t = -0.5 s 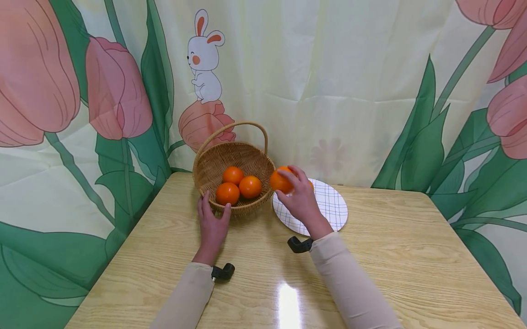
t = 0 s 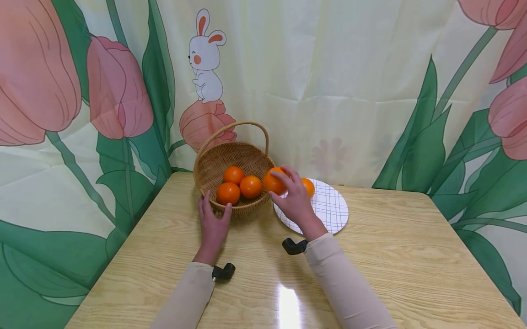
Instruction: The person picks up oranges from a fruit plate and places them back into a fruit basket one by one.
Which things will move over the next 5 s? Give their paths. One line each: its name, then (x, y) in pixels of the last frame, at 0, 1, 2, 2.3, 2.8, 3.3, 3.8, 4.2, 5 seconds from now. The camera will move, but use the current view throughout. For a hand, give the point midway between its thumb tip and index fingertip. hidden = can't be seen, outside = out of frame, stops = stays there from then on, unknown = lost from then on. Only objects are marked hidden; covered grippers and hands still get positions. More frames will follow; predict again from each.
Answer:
orange: (276, 181) (265, 183) (244, 196) stops
right hand: (273, 183) (263, 185) (254, 187) (259, 189) (272, 188) (282, 186) (291, 184) (296, 185) (300, 186)

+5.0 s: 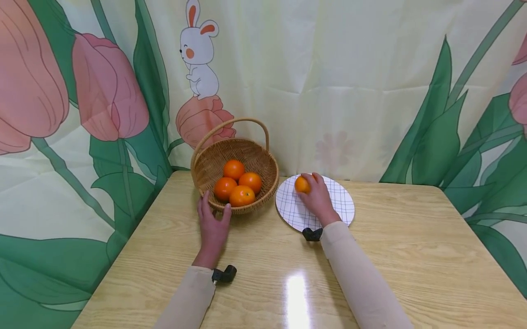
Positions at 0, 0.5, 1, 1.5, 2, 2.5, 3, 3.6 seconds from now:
orange: (306, 186) (302, 184) (301, 183) (295, 181) (288, 178) (279, 176) (270, 178) (264, 180)
right hand: (302, 184) (300, 182) (298, 182) (293, 181) (287, 178) (277, 177) (269, 178) (263, 179)

